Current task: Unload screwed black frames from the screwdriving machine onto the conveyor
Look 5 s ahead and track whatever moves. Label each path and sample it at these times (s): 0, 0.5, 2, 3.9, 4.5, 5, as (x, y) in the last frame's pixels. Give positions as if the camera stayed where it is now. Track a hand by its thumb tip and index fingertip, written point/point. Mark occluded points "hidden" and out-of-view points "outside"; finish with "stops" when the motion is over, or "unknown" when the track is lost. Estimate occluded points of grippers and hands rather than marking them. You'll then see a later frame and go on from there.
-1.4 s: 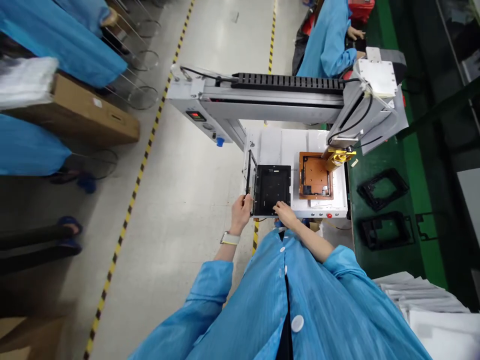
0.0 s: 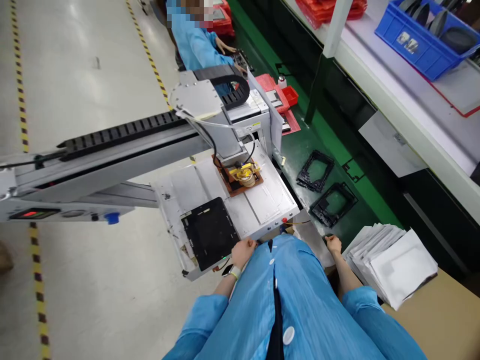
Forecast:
orange hinged fixture lid: (239, 172) (239, 172) (239, 172) (239, 172) (252, 199) (257, 204)
left hand: (253, 241)/(251, 249) (262, 246)/(260, 255) (256, 244)/(253, 253) (268, 212)/(269, 213) (274, 199)/(274, 193) (277, 194)/(274, 200)

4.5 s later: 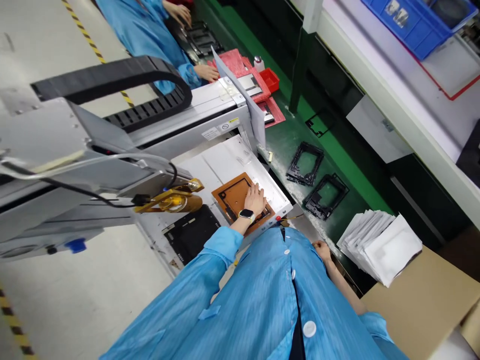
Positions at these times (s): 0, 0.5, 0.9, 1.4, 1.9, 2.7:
black plastic frame: (241, 202) (241, 202) (241, 202) (268, 194) (228, 209) (210, 232)
orange hinged fixture lid: (241, 202) (244, 211) (225, 219) (227, 217) (228, 212) (226, 211)
left hand: (265, 198)/(264, 191) (268, 193)/(265, 200) (257, 196)/(256, 206) (249, 201)/(250, 211) (258, 197)/(259, 207) (256, 196)/(256, 206)
right hand: (315, 245)/(312, 246) (285, 219)/(283, 218) (262, 226)/(262, 225) (281, 213)/(282, 214) (273, 245)/(261, 241) (276, 253)/(258, 250)

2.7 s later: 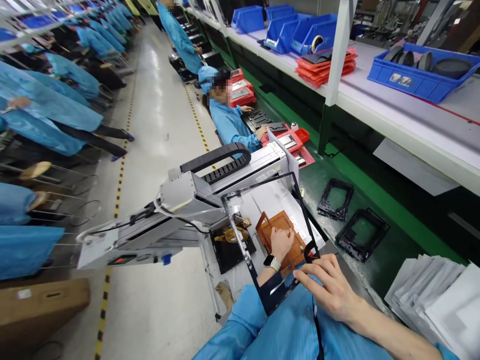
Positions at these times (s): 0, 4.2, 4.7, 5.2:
black plastic frame: (271, 240) (304, 217) (303, 217) (313, 213)
right hand: (309, 280)/(294, 275) (310, 264)/(303, 263) (312, 262)/(304, 262) (308, 247)/(305, 245)

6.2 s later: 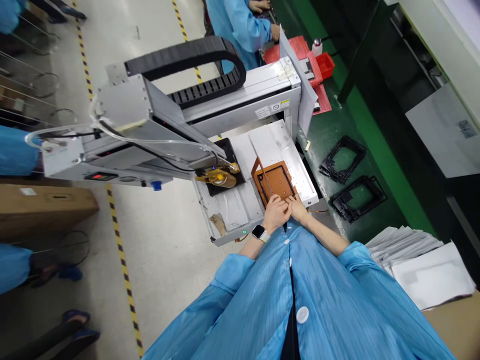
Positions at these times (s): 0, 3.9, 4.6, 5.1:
left hand: (290, 204)/(286, 215) (243, 251)/(242, 259) (243, 251)/(245, 259) (257, 244)/(253, 252)

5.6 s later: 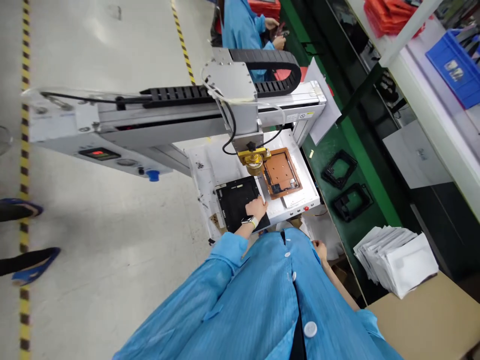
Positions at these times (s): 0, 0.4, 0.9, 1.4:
black plastic frame: (241, 204) (241, 204) (241, 206) (225, 210)
black hinged fixture lid: (241, 204) (241, 206) (207, 214) (205, 215)
left hand: (265, 203)/(261, 204) (257, 201)/(259, 197) (203, 212)/(203, 210) (197, 213)/(197, 213)
right hand: (313, 237)/(313, 240) (284, 224)/(281, 222) (252, 229)/(251, 224) (252, 242)/(244, 240)

